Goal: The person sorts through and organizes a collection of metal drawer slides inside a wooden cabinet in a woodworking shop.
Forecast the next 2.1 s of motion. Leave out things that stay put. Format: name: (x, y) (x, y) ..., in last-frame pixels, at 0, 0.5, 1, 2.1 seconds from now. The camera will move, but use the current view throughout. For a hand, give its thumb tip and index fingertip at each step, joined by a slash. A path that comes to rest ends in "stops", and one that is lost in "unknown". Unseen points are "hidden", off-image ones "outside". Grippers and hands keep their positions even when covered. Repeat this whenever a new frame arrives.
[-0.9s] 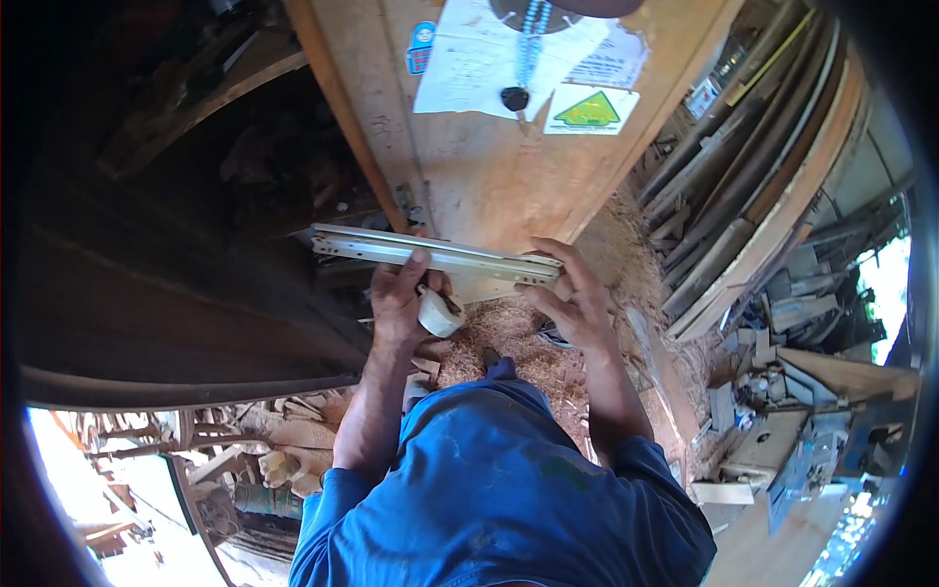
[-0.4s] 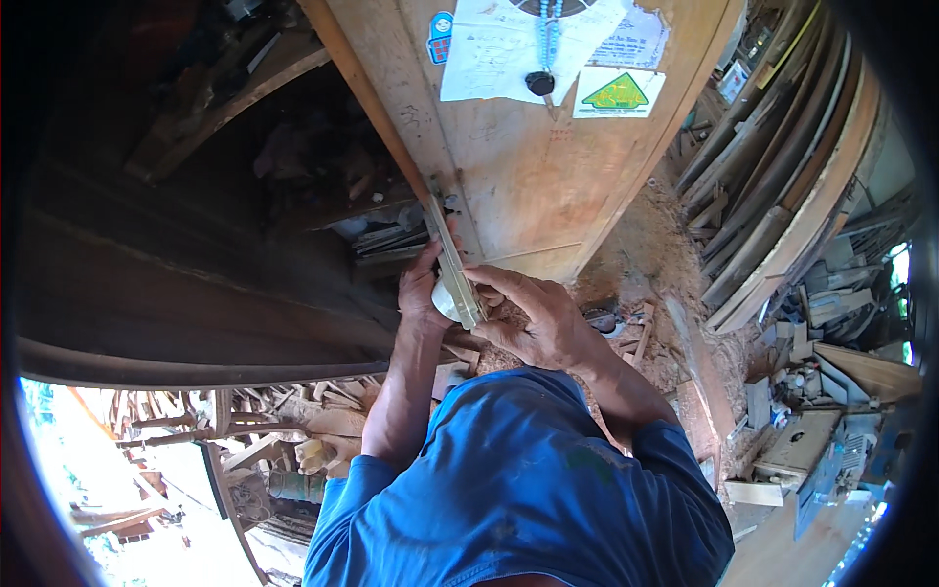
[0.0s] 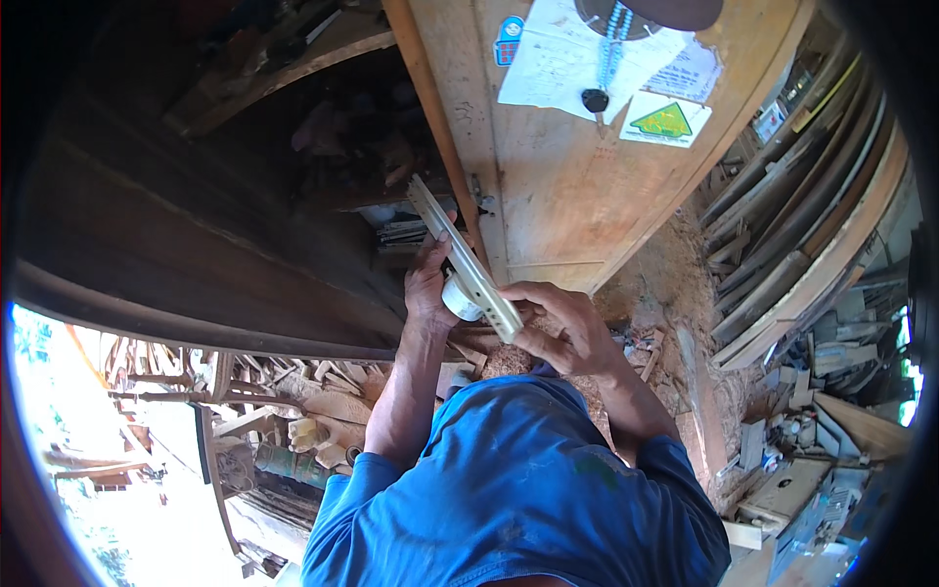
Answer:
bundle of cream metal drawer slides: (465, 260) (475, 247) (523, 277) (552, 281)
white tape roll: (459, 299) (494, 323) hidden hidden
left hand: (445, 237)/(456, 215) (495, 267)/(485, 244) (516, 302)/(515, 278) (523, 308)/(524, 292)
right hand: (517, 338)/(508, 287) (537, 328)/(532, 279) (531, 306)/(531, 265) (529, 304)/(531, 280)

